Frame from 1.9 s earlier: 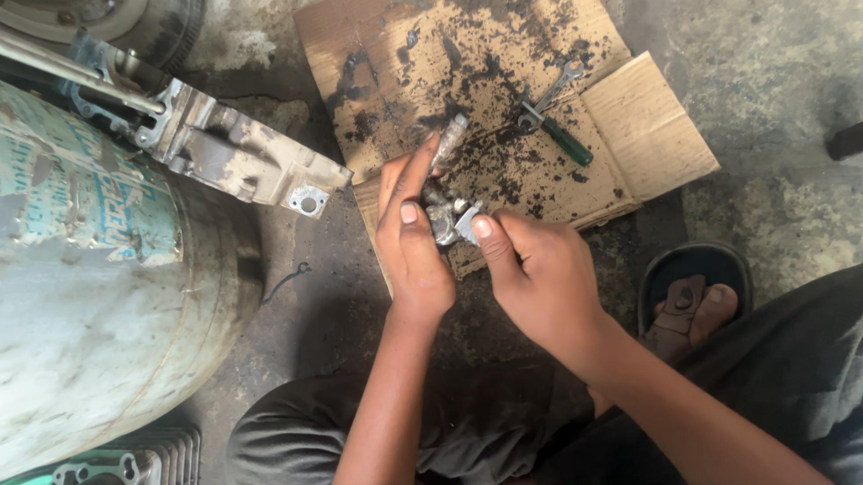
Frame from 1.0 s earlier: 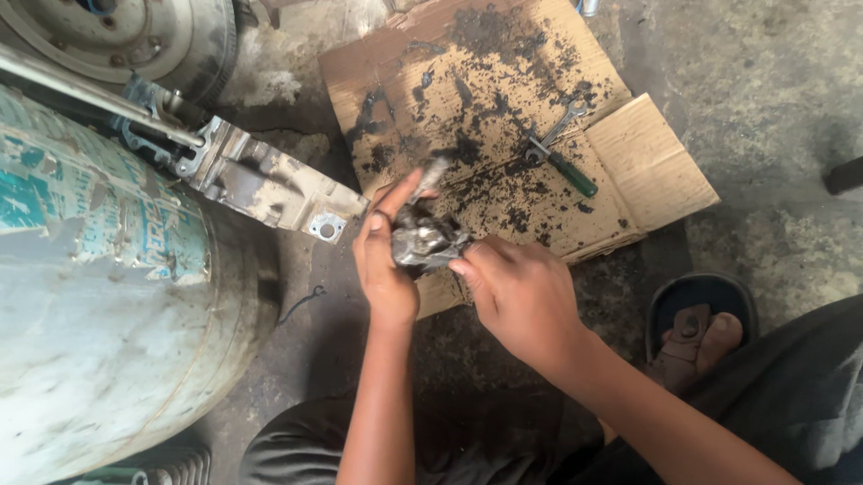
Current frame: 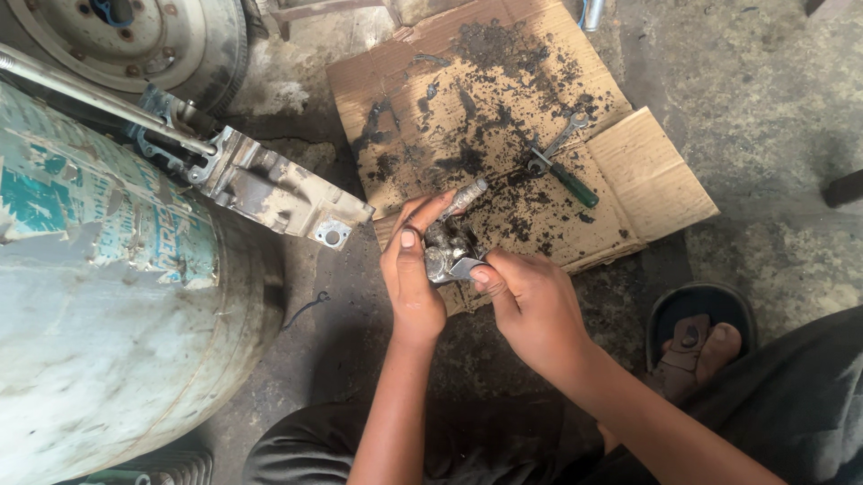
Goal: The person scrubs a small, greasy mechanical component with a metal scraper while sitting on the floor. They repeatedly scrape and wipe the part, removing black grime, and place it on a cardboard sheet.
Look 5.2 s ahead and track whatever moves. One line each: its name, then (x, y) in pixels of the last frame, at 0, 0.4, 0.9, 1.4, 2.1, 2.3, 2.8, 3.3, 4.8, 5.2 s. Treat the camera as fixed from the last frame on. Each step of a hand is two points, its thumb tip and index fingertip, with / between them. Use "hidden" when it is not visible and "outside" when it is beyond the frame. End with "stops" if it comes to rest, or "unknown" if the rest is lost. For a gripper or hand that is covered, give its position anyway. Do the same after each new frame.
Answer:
greasy metal cylinder component: (449, 248) (450, 247) (436, 249) (446, 244) (464, 249) (449, 243) (425, 248) (445, 251) (434, 251) (427, 260)
flat metal scraper blade: (467, 269) (467, 266) (467, 265) (468, 266) (467, 280) (506, 235) (455, 265) (464, 271) (512, 243) (496, 231)
left hand: (404, 230)/(451, 200) (409, 229)/(453, 195) (389, 229)/(430, 193) (404, 229)/(444, 192) (425, 241)/(453, 195) (398, 233)/(430, 190) (379, 227)/(416, 190) (410, 226)/(451, 197) (379, 234)/(408, 197) (387, 239)/(420, 203)
right hand: (474, 270)/(487, 278) (477, 266)/(484, 278) (473, 268)/(488, 275) (474, 266)/(485, 292) (470, 288)/(473, 326) (515, 249)/(505, 290) (465, 272)/(488, 276) (467, 279)/(481, 288) (513, 249)/(501, 261) (501, 241)/(507, 248)

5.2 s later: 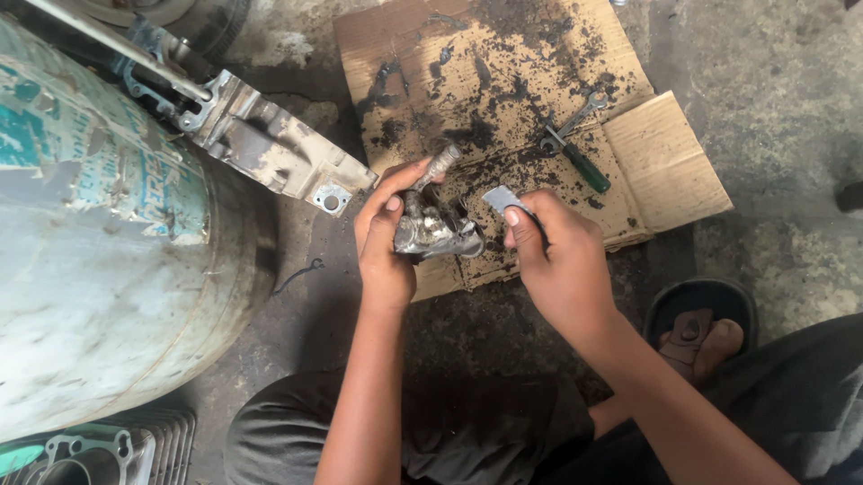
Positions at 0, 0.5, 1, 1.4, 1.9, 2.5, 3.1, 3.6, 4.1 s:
flat metal scraper blade: (504, 202) (488, 225) (484, 229) (478, 242) (469, 241) (478, 241) (477, 243) (469, 239) (480, 244)
left hand: (392, 201)/(428, 167) (370, 195)/(416, 174) (380, 195)/(421, 173) (394, 204)/(429, 179) (382, 205)/(420, 184) (390, 200)/(426, 177) (396, 202)/(435, 186) (363, 201)/(405, 178) (385, 205)/(422, 181)
right hand: (509, 213)/(515, 221) (497, 234)/(501, 241) (517, 250)/(503, 232) (510, 261)/(499, 242) (493, 241)/(486, 239) (506, 252)/(487, 231) (484, 245)/(486, 238) (474, 244)/(480, 243) (480, 243)/(482, 256)

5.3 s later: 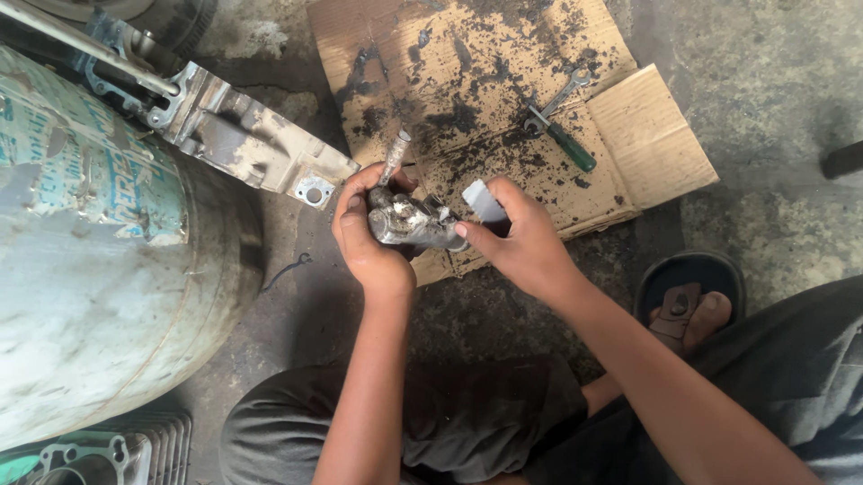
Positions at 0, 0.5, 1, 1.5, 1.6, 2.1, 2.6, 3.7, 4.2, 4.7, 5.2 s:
greasy metal cylinder component: (409, 220) (409, 220) (411, 220) (411, 219) (415, 221) (421, 223) (416, 222) (415, 222) (432, 216) (422, 221) (419, 207)
flat metal scraper blade: (484, 203) (477, 213) (538, 169) (466, 220) (466, 219) (485, 231) (469, 223) (473, 227) (482, 224) (493, 231) (478, 211)
left hand: (354, 200)/(389, 172) (358, 200)/(394, 172) (354, 199)/(390, 171) (358, 197)/(396, 171) (361, 196)/(400, 172) (380, 197)/(418, 174) (366, 197)/(403, 172) (364, 194)/(403, 174) (381, 200)/(415, 175) (371, 197)/(405, 174) (367, 192)/(398, 167)
right hand: (460, 226)/(474, 207) (455, 232)/(467, 220) (506, 180)/(520, 152) (472, 229)/(489, 229) (474, 231)/(491, 230) (469, 230)/(492, 243) (479, 226)/(488, 228) (477, 232)/(495, 234) (479, 228)/(499, 230) (481, 232)/(499, 237) (472, 216)/(491, 225)

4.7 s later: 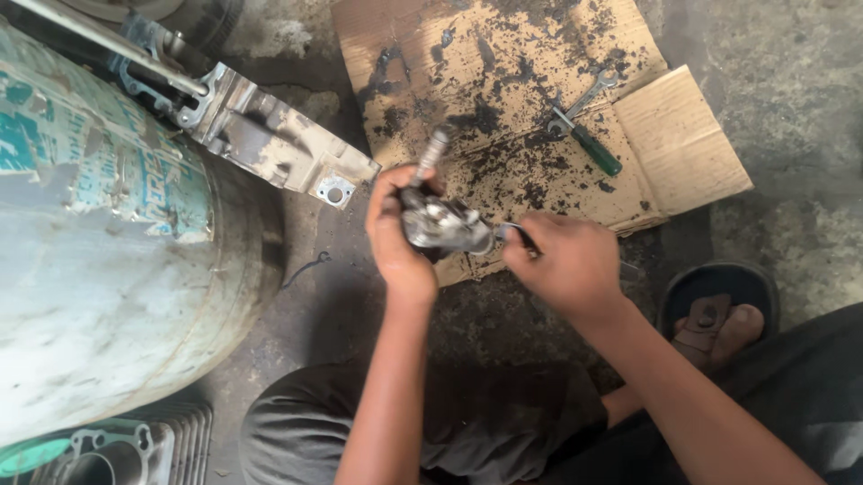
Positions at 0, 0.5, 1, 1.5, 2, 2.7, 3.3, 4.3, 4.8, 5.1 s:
greasy metal cylinder component: (441, 222) (438, 209) (405, 211) (417, 214) (439, 220) (409, 218) (438, 220) (426, 224) (439, 243) (405, 219)
flat metal scraper blade: (512, 233) (497, 213) (527, 182) (478, 233) (492, 234) (469, 236) (503, 286) (495, 292) (606, 199) (460, 225)
left hand: (390, 198)/(424, 175) (386, 193)/(417, 167) (343, 195)/(370, 169) (369, 192)/(404, 167) (396, 199)/(431, 169) (355, 200)/(389, 177) (385, 203)/(424, 179) (382, 214)/(416, 183) (388, 254)/(414, 210) (335, 207)/(392, 172)
right hand: (500, 234)/(518, 239) (491, 218)/(510, 227) (517, 191)/(512, 202) (477, 235)/(476, 247) (492, 239)/(490, 255) (474, 238)/(477, 256) (482, 236)/(479, 255) (472, 239)/(468, 274) (625, 129)/(642, 184) (470, 231)/(465, 243)

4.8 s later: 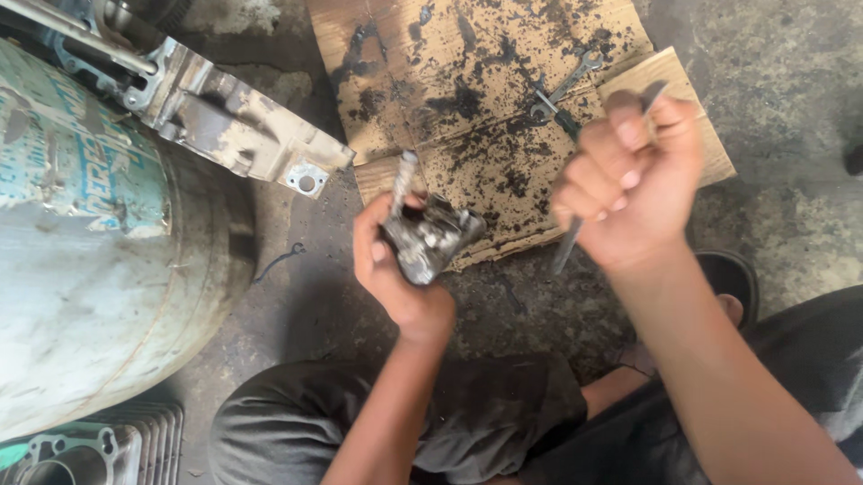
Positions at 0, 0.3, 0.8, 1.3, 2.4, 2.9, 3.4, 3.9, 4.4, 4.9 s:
greasy metal cylinder component: (426, 236) (391, 210) (401, 215) (412, 215) (423, 210) (416, 212) (418, 224) (412, 222) (390, 209) (390, 226)
flat metal scraper blade: (600, 189) (448, 216) (456, 217) (458, 218) (469, 224) (462, 211) (461, 224) (468, 239) (511, 182) (578, 274)
grimy cardboard sheet: (504, 102) (504, 102) (504, 102) (504, 102) (504, 102) (504, 102) (504, 102) (504, 102) (504, 102) (494, 124)
left hand: (372, 247)/(400, 200) (315, 198)/(376, 160) (327, 207)/(373, 165) (356, 210)/(390, 165) (391, 204)/(416, 164) (368, 204)/(397, 164) (375, 214)/(411, 182) (365, 221)/(397, 179) (303, 188)/(345, 155) (311, 201)/(348, 188)
right hand: (620, 114)/(637, 173) (458, 223)/(453, 234) (462, 228)/(474, 235) (475, 243)/(473, 235) (462, 211)/(459, 246) (468, 223)/(477, 222) (459, 225)/(467, 241) (463, 210)/(465, 253) (507, 192)/(516, 206) (512, 266)/(521, 236)

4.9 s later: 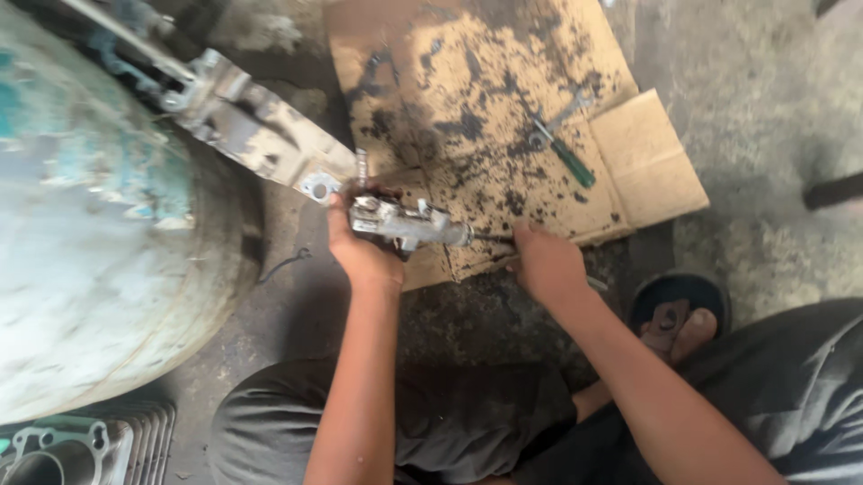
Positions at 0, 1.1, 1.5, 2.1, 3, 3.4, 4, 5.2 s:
greasy metal cylinder component: (402, 222) (426, 224) (420, 207) (436, 192) (437, 193) (414, 209) (417, 214) (427, 217)
flat metal scraper blade: (573, 272) (527, 211) (534, 200) (537, 195) (540, 180) (505, 177) (466, 218) (488, 272)
grimy cardboard sheet: (499, 132) (517, 165) stops
left hand: (330, 197)/(364, 187) (373, 194)/(399, 167) (366, 177)/(389, 140) (387, 171)/(407, 128) (358, 161)/(397, 136) (348, 191)/(373, 171) (364, 189)/(392, 165) (388, 205)/(417, 176)
right hand: (512, 266)/(521, 237) (508, 209)/(535, 222) (518, 202)/(540, 218) (519, 193)/(537, 207) (536, 184)/(550, 173) (507, 188)/(508, 186) (487, 240)/(482, 229) (462, 220)/(457, 240)

